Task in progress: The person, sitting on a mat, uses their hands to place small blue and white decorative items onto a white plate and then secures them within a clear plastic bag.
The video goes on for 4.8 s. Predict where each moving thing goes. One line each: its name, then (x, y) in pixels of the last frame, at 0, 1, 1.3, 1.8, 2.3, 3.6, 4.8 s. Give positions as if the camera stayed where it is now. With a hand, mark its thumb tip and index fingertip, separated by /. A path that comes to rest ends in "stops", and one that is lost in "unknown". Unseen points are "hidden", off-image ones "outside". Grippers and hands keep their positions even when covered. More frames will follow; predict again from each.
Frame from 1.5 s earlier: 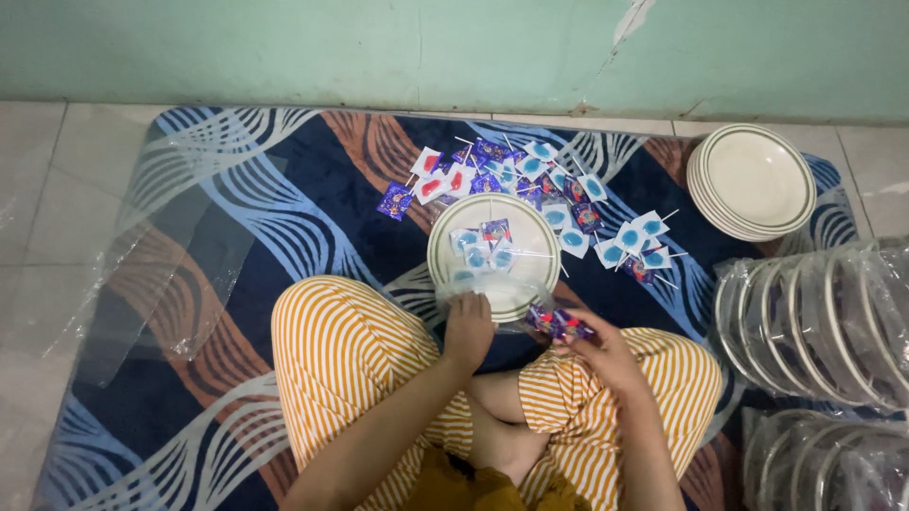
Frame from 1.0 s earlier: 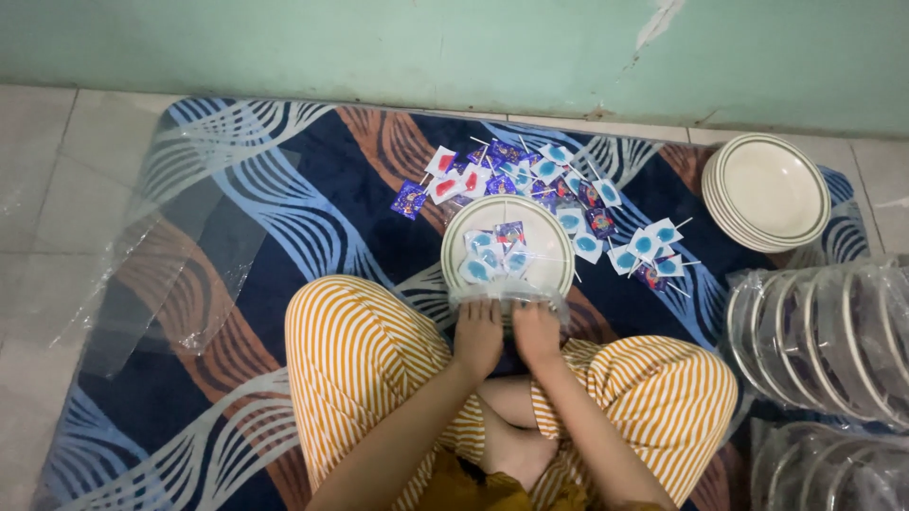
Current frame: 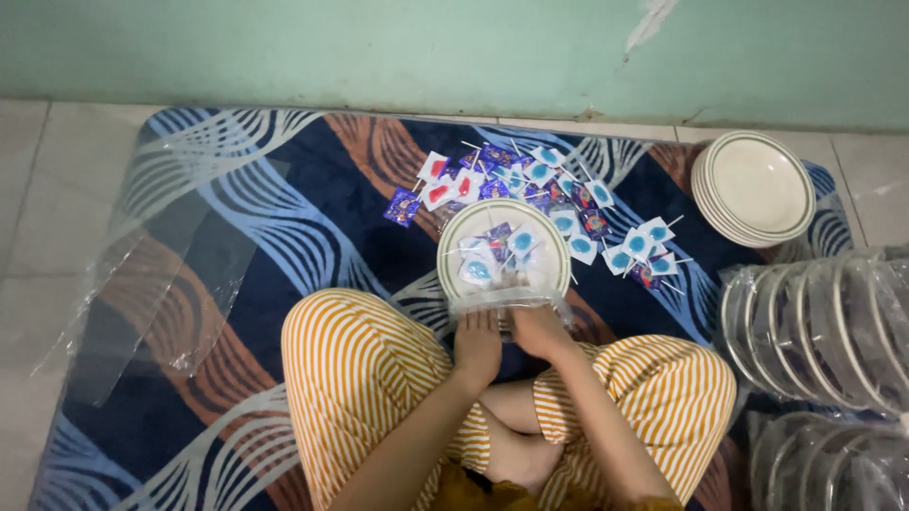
bunch of blue and white lollipops: (636, 246) (632, 247) (619, 268) (635, 299) (595, 298) (540, 328) hidden
left hand: (493, 337)/(492, 310) (529, 340)/(538, 328) (528, 339)/(539, 328) (530, 340)/(541, 330) (523, 338)/(533, 331) (493, 314)/(495, 291) (510, 330)/(502, 305)
right hand: (505, 319)/(502, 302) (632, 274)/(649, 231) (623, 282)/(630, 251) (640, 304)/(637, 282) (588, 295)/(582, 287) (538, 354)/(533, 325) (553, 317)/(533, 310)

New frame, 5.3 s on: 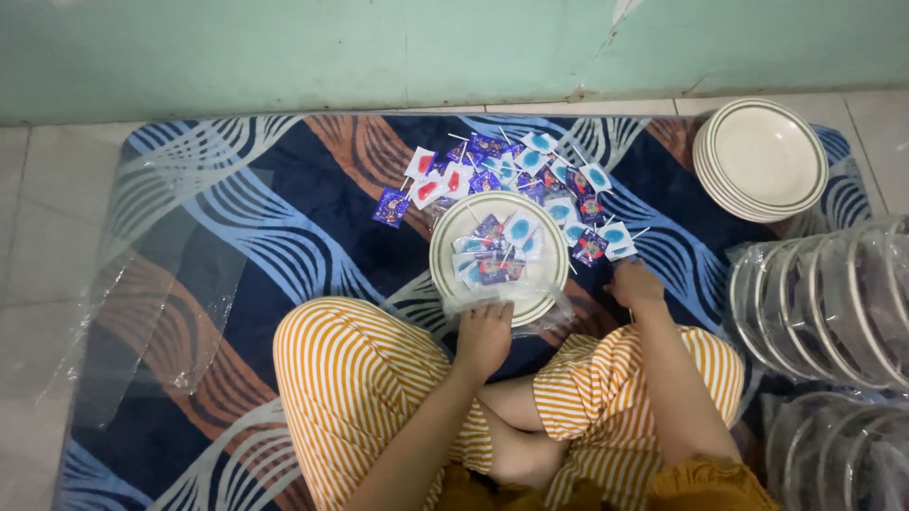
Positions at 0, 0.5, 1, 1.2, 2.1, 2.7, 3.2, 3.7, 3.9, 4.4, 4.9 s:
purple and blue wrapped lollipop: (622, 281) (662, 254) (674, 255) (674, 255) (584, 317) hidden hidden hidden hidden hidden hidden
purple wrapped lollipop: (588, 248) (588, 248) (588, 250) (581, 253) (534, 370) (484, 307) hidden hidden hidden hidden hidden
small bunch of wrapped lollipops: (616, 240) (616, 240) (616, 240) (616, 240) (616, 240) (616, 240) (616, 240) (616, 240) (609, 238) (612, 257) (660, 267)
left hand: (507, 324)/(510, 305) (615, 310)/(603, 302) (600, 265)/(603, 256) (594, 275)/(595, 272) (530, 380)/(534, 371) (489, 335)/(476, 310) (482, 320)/(482, 312) (498, 333)/(493, 318) (505, 336)/(507, 319) (524, 347)/(524, 335) (604, 265)/(607, 246)
right hand: (605, 287)/(625, 266) (666, 256)/(671, 243) (674, 254)/(689, 246) (673, 253)/(689, 245) (583, 326)/(579, 306) (516, 337)/(510, 324) (500, 320)/(502, 309) (562, 322)/(537, 312) (613, 243)/(610, 221) (602, 264)/(611, 257) (687, 271)/(682, 271)

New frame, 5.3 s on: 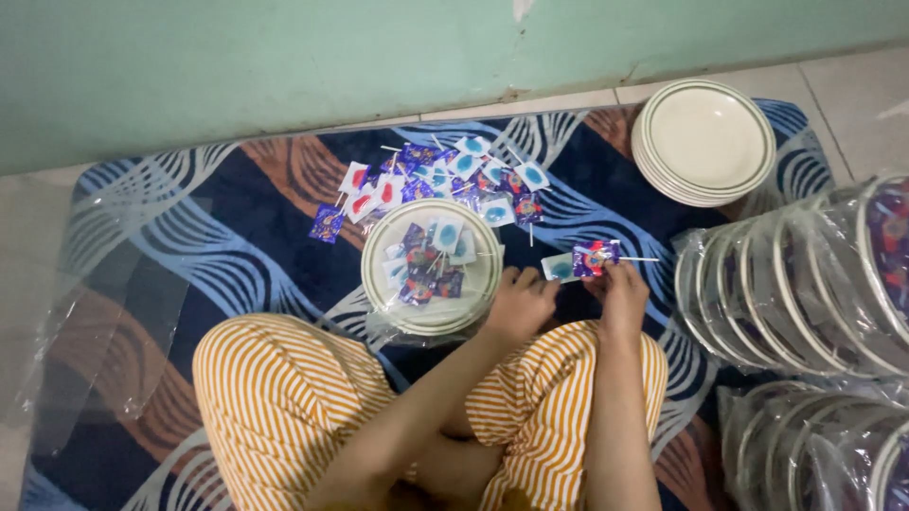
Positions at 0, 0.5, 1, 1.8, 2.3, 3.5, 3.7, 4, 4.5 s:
small bunch of wrapped lollipops: (595, 258) (556, 266) (475, 332) hidden hidden hidden hidden hidden hidden
blue and white wrapped lollipop: (558, 268) (558, 268) (558, 268) (558, 268) (558, 268) (585, 253) (579, 251) (586, 251) (560, 256)
left hand: (555, 298)/(558, 285) (445, 357)/(444, 352) (430, 350)/(427, 344) (416, 330)/(418, 311) (426, 349)/(427, 315) (520, 247)/(517, 246) (521, 246)/(518, 249) (551, 218)/(554, 213) (436, 346)/(439, 338)
right hand: (608, 261)/(606, 264) (569, 277)/(575, 254) (481, 344)/(470, 330) (443, 324)/(443, 313) (449, 343)/(432, 332) (583, 250)/(581, 244) (580, 247)/(576, 242) (589, 250)/(589, 239) (562, 254)/(561, 244)

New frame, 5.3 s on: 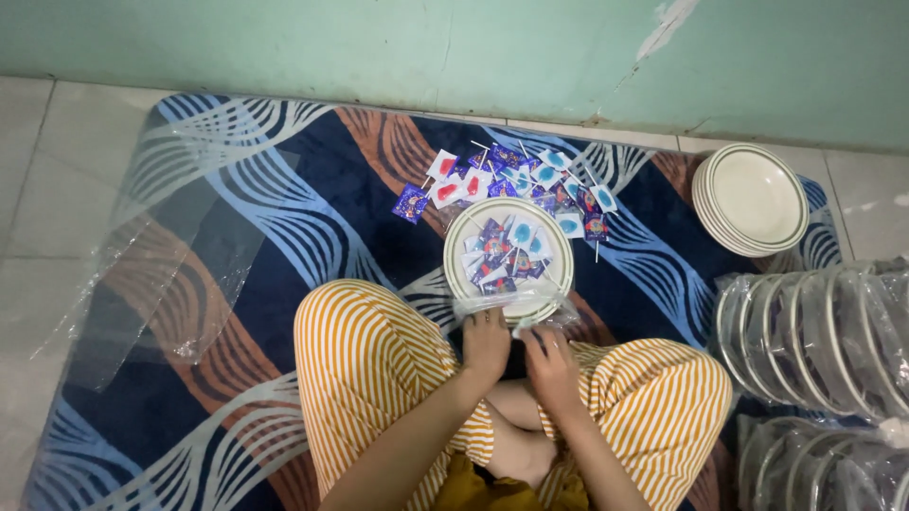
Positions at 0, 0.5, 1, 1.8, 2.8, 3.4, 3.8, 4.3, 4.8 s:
pair of wrapped lollipops: (595, 226) (595, 226) (595, 226) (585, 243) (574, 311) (590, 307) (561, 325) hidden hidden
left hand: (504, 328)/(498, 313) (496, 328)/(495, 311) (498, 335)/(501, 307) (509, 333)/(516, 310) (513, 331)/(506, 320) (515, 325)/(515, 330) (510, 335)/(496, 304) (504, 339)/(504, 305) (503, 336)/(507, 300)
right hand: (526, 343)/(521, 330) (507, 319)/(517, 312) (530, 326)/(518, 320) (580, 256)/(579, 245) (580, 317)/(582, 306) (601, 317)/(604, 307) (574, 333)/(578, 313) (525, 328)/(522, 322) (516, 317)/(520, 300)

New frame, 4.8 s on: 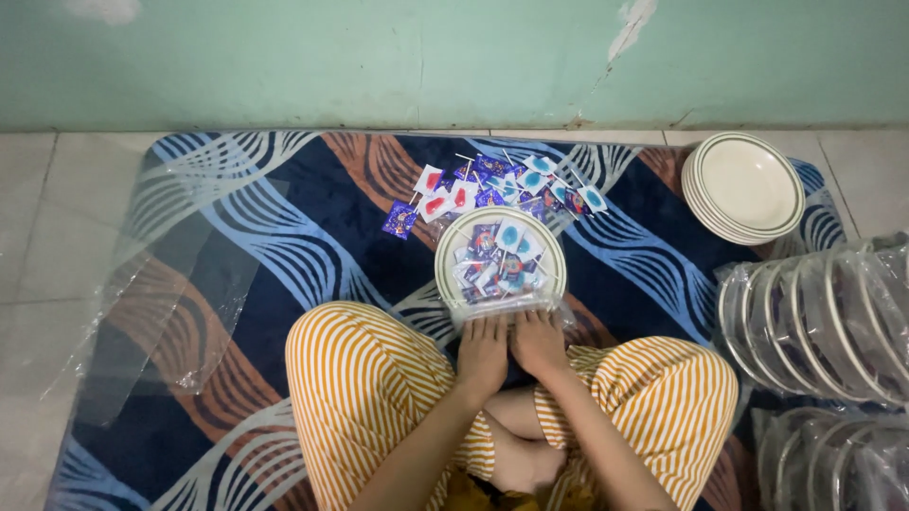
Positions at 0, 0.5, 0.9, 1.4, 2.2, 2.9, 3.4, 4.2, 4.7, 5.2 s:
bunch of purple and blue lollipops: (585, 200) (582, 198) (572, 204) (608, 270) (598, 327) (596, 324) (555, 339) (539, 332) (529, 349) hidden
left hand: (501, 348)/(503, 312) (516, 352)/(519, 314) (518, 349)/(522, 315) (520, 341)/(530, 320) (488, 325)/(469, 309) (520, 347)/(515, 330) (534, 348)/(526, 317) (492, 326)/(491, 313) (516, 335)/(492, 310) (504, 327)/(505, 296)
right hand: (512, 329)/(515, 311) (582, 203)/(576, 200) (567, 218)/(573, 193) (608, 270)/(609, 266) (596, 317)/(596, 303) (597, 315)/(596, 304) (553, 347)/(545, 330) (536, 350)/(522, 343) (528, 374)/(521, 365) (507, 339)/(507, 316)

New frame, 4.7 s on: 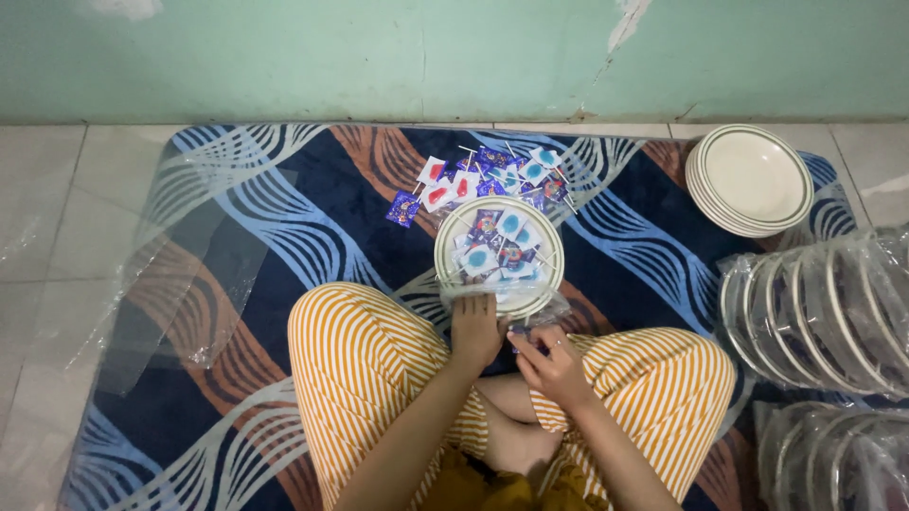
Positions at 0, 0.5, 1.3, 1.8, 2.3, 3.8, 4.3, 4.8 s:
clear plastic bag: (500, 275) (497, 273) (497, 270) (498, 279) (498, 274) (499, 280) (500, 292) (502, 294)
handful of wrapped lollipops: (540, 166) (540, 166) (540, 166) (540, 164) (555, 172) (567, 311) (587, 306) (584, 304)
left hand: (513, 317)/(490, 293) (500, 306)/(501, 276) (502, 328)/(502, 311) (507, 333)/(511, 321) (505, 328)/(512, 305) (516, 320)/(513, 312) (489, 326)/(493, 323) (488, 328)/(492, 303)
right hand: (519, 348)/(513, 340) (505, 321)/(504, 298) (513, 330)/(495, 324) (552, 180)/(551, 171) (545, 185)/(552, 167) (559, 323)/(568, 300) (575, 306)/(591, 293) (574, 305)/(585, 298)

